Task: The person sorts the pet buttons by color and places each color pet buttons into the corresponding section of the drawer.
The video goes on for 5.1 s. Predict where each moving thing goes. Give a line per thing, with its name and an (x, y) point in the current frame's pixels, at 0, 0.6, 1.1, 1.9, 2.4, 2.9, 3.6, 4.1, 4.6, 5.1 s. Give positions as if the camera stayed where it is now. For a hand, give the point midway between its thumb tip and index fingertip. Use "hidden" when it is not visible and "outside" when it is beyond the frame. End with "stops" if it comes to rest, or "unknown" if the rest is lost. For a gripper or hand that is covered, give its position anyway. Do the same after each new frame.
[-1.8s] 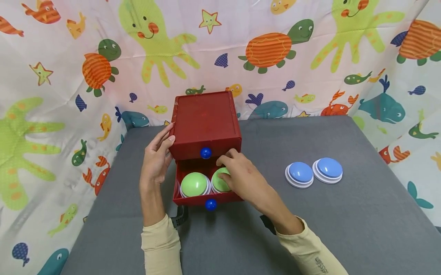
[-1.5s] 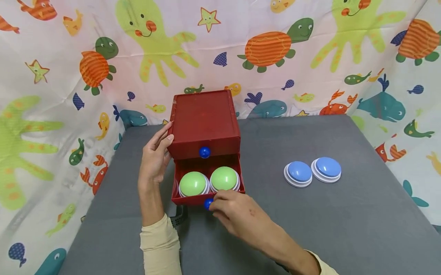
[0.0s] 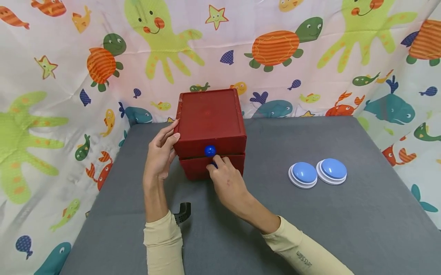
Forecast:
red drawer with blue knob: (207, 175) (207, 175) (212, 174) (213, 179) (215, 186) (216, 190) stops
right hand: (211, 171) (217, 173) (215, 183) (214, 189) (215, 210) (218, 221) (223, 203) (281, 164) (293, 171) (294, 171)

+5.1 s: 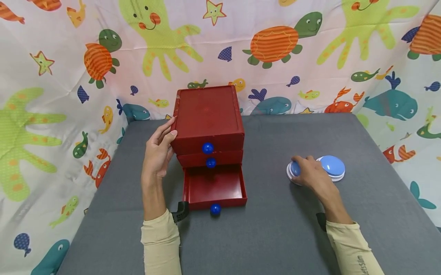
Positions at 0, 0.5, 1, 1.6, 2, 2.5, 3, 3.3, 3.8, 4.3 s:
blue pet button: (300, 170) (289, 169) (252, 174) (215, 185) (201, 190) stops
right hand: (292, 169) (283, 167) (247, 173) (208, 185) (196, 189) (201, 188) (239, 181) (275, 173) (319, 166) (322, 165)

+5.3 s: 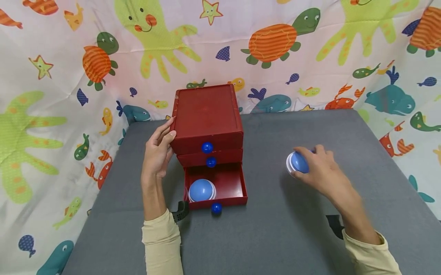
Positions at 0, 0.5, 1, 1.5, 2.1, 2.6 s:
blue pet button: (300, 163) (258, 173) (230, 180) (228, 186) stops
right hand: (294, 162) (255, 171) (225, 180) (223, 185) (218, 199) (216, 207)

